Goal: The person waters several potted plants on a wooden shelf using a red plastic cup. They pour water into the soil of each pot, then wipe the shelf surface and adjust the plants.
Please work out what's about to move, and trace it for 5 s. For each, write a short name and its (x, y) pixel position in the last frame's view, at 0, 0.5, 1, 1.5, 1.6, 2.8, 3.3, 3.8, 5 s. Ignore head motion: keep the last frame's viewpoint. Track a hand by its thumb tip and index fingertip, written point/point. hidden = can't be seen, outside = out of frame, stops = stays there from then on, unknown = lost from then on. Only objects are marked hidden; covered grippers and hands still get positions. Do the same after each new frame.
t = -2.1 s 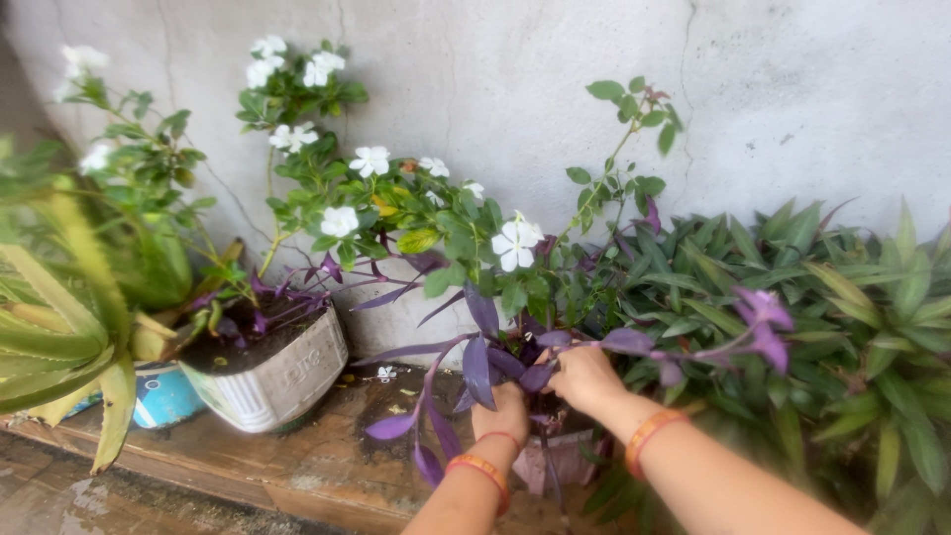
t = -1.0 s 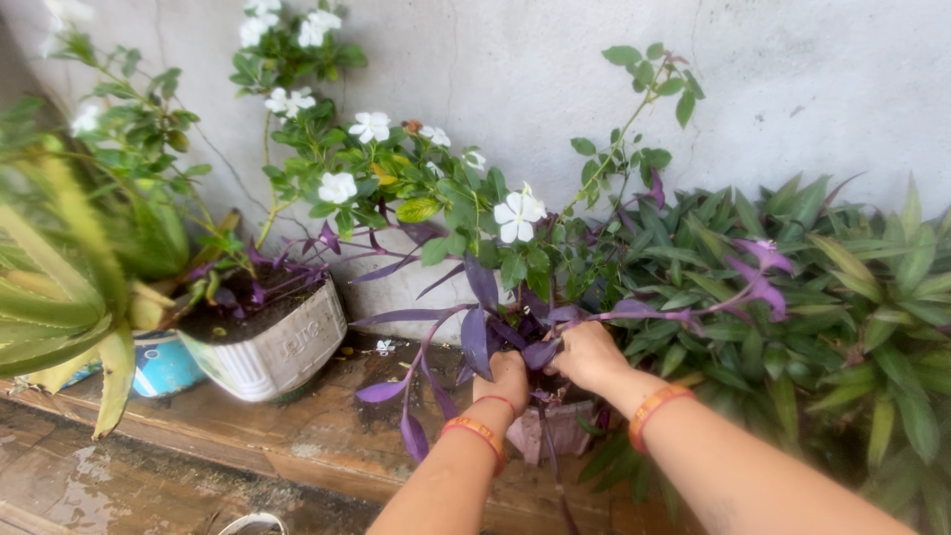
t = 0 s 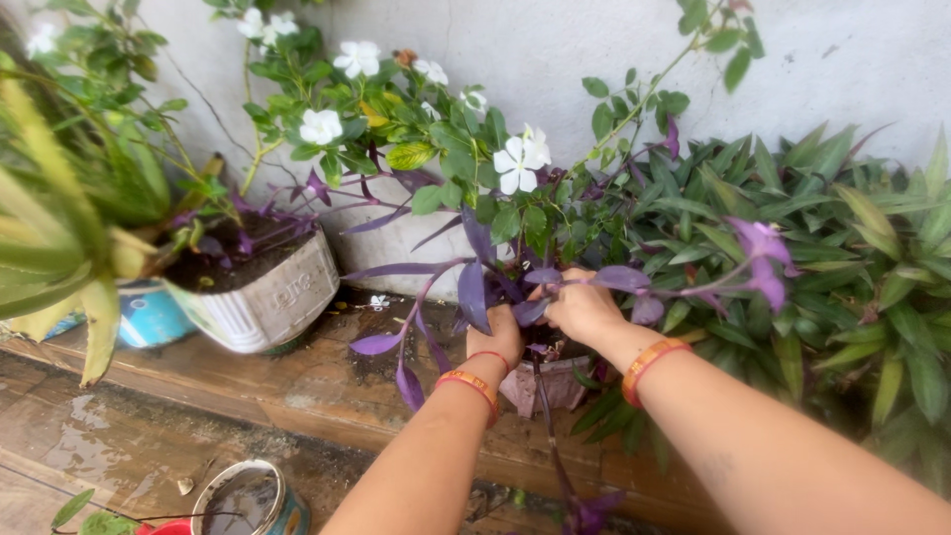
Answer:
pink pot with purple-leaved plant: (545, 372) (544, 370) (542, 372) (545, 369) (551, 371) (559, 335) stops
left hand: (501, 303)/(502, 319) (530, 332)/(520, 324) (516, 339)/(514, 330) (503, 311)/(504, 325) (505, 311)/(504, 323) (383, 426)/(353, 392) (376, 375)/(339, 362) (398, 342)/(371, 322) (405, 340)/(407, 318)
right hand: (548, 306)/(537, 300) (553, 310)/(542, 301) (550, 314)/(539, 306) (552, 310)/(535, 303) (554, 312)/(537, 303) (421, 418)/(472, 382) (390, 376)/(414, 339) (447, 322)/(490, 304) (405, 333)/(413, 321)

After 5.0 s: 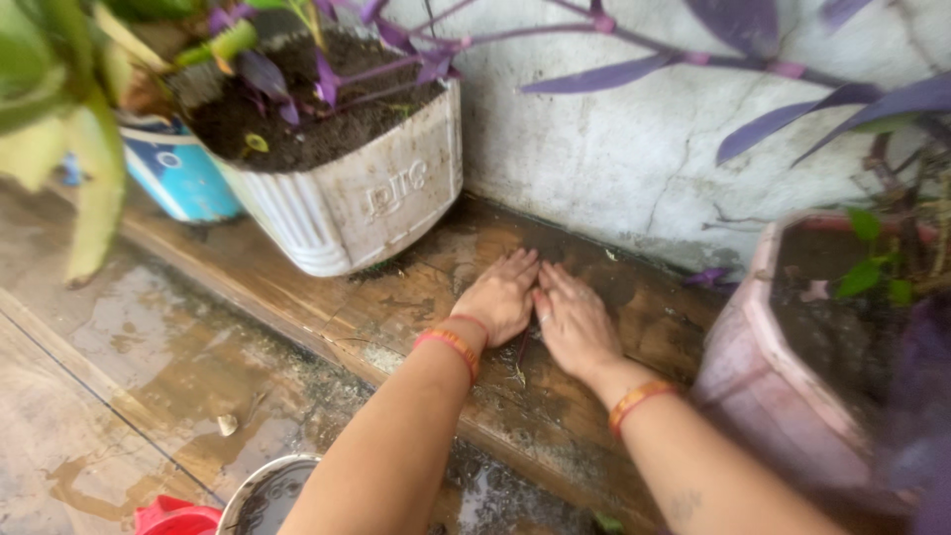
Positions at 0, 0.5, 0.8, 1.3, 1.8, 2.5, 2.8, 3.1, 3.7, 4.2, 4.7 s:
white square planter with white-flowered plant: (330, 163) (330, 163) (330, 163) (330, 163) (330, 163) (330, 163) (330, 163) (330, 163) (330, 163) (321, 165) (338, 182)
left hand: (529, 292)/(535, 259) (422, 472)/(434, 429) (430, 460)/(446, 428) (398, 382)/(407, 362) (312, 356)/(321, 351) (387, 409)/(384, 398) (402, 399)/(402, 392) (400, 393)/(405, 387) (366, 348)/(357, 332) (273, 157)/(250, 213) (256, 165)/(254, 213)
right hand: (540, 288)/(546, 266) (439, 485)/(463, 484) (540, 501)/(609, 431) (432, 457)/(518, 379) (363, 460)/(393, 451) (582, 306)/(659, 284) (489, 310)/(519, 266) (516, 280)/(550, 241) (380, 358)/(371, 322) (367, 180)/(369, 133) (347, 200)/(372, 166)

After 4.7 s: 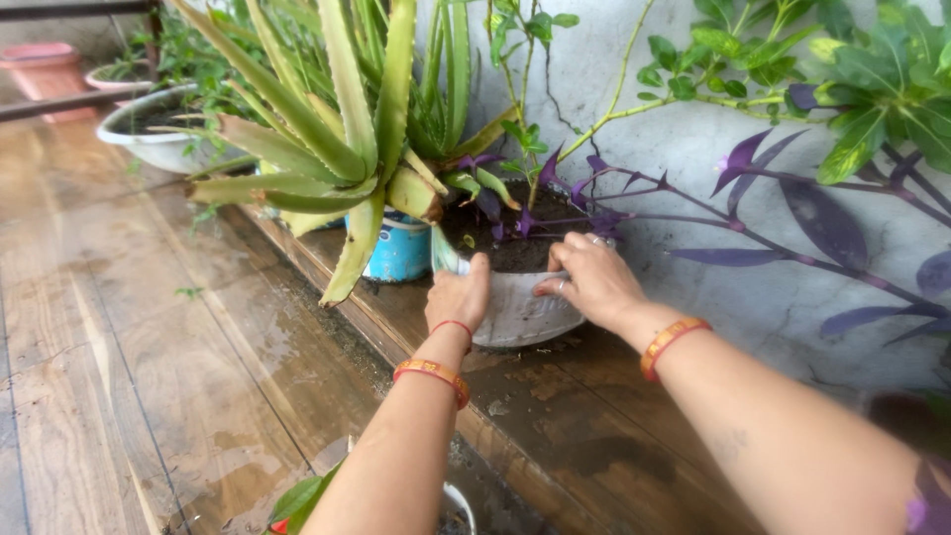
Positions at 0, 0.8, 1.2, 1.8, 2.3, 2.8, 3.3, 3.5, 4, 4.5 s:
white square planter with white-flowered plant: (517, 275) (529, 288) (564, 309) (601, 338) (616, 350) (604, 339) (634, 362) (636, 363) (671, 371) (679, 382)
left hand: (479, 254)/(449, 281) (493, 281)/(470, 312) (484, 268)/(470, 295) (532, 316)/(509, 349) (590, 339)/(549, 393) (507, 236)/(504, 243) (559, 335)/(523, 318) (545, 331)/(519, 303) (557, 291)/(561, 261) (576, 326)/(560, 285)
right hand: (536, 293)/(559, 274) (561, 312)/(581, 298) (550, 333)/(572, 323) (620, 376)/(639, 360) (667, 377)/(687, 359) (646, 364)/(694, 335) (709, 356)/(701, 329) (719, 367)/(718, 341) (753, 401)/(765, 379) (717, 390)/(759, 361)

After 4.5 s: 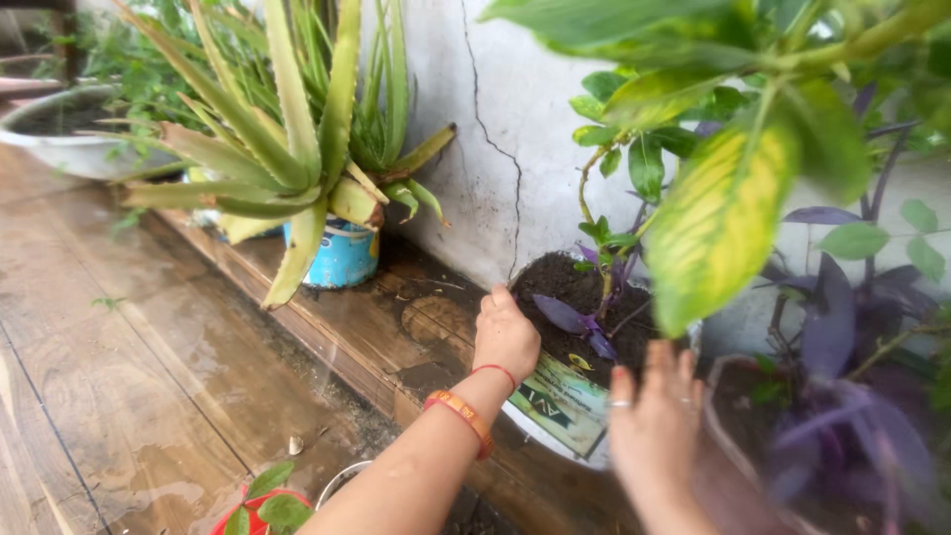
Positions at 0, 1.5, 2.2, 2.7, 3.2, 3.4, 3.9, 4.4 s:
white square planter with white-flowered plant: (591, 361) (558, 345) stops
left hand: (515, 323)/(501, 287) (577, 310)/(575, 306) (565, 326)/(572, 287) (567, 326)/(566, 289) (589, 318)/(577, 292) (652, 330)/(668, 288) (638, 248)/(658, 184) (739, 243)/(746, 208)
right hand: (628, 372)/(660, 347) (611, 336)/(610, 320) (679, 260)/(671, 257) (736, 150)/(654, 165) (735, 263)/(758, 210) (743, 293)/(756, 240) (819, 278)/(819, 216) (813, 273)/(797, 206)

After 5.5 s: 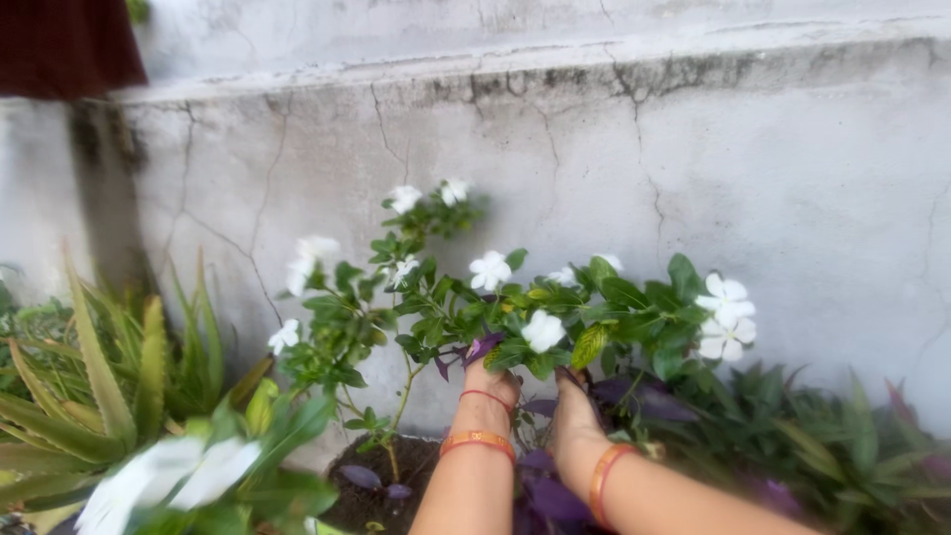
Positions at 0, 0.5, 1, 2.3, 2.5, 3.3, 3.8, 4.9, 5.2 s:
left hand: (498, 321)/(506, 318) (545, 363)/(557, 369) (674, 437)/(664, 389) (664, 435)/(693, 409) (693, 454)/(713, 416) (614, 329)/(592, 290) (524, 324)/(520, 324) (411, 461)/(400, 458) (562, 488)/(552, 489)
right hand: (563, 455)/(561, 422) (559, 468)/(554, 416) (637, 377)/(668, 378) (666, 366)/(656, 361) (683, 372)/(688, 379) (671, 374)/(727, 343) (698, 304)/(680, 315) (431, 468)/(442, 426) outside/(616, 486)

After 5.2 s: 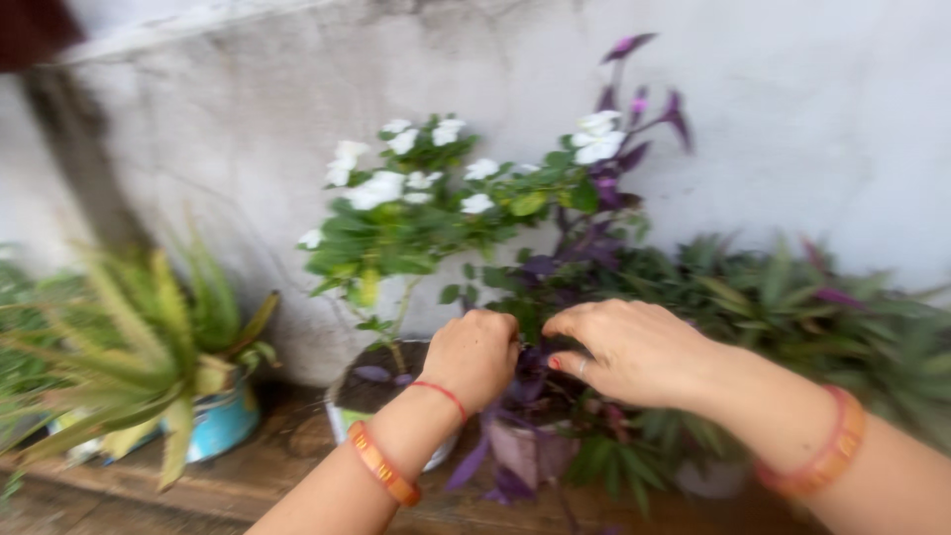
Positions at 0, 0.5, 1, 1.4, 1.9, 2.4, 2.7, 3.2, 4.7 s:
blue and white bucket: hidden outside outside outside outside outside (553, 465) outside outside
left hand: (512, 342)/(507, 345) (891, 451)/(859, 446) outside outside outside (864, 479)/(876, 480) (500, 348)/(518, 342) outside outside
right hand: (552, 363)/(547, 330) outside outside outside outside outside (619, 369)/(599, 326) outside outside

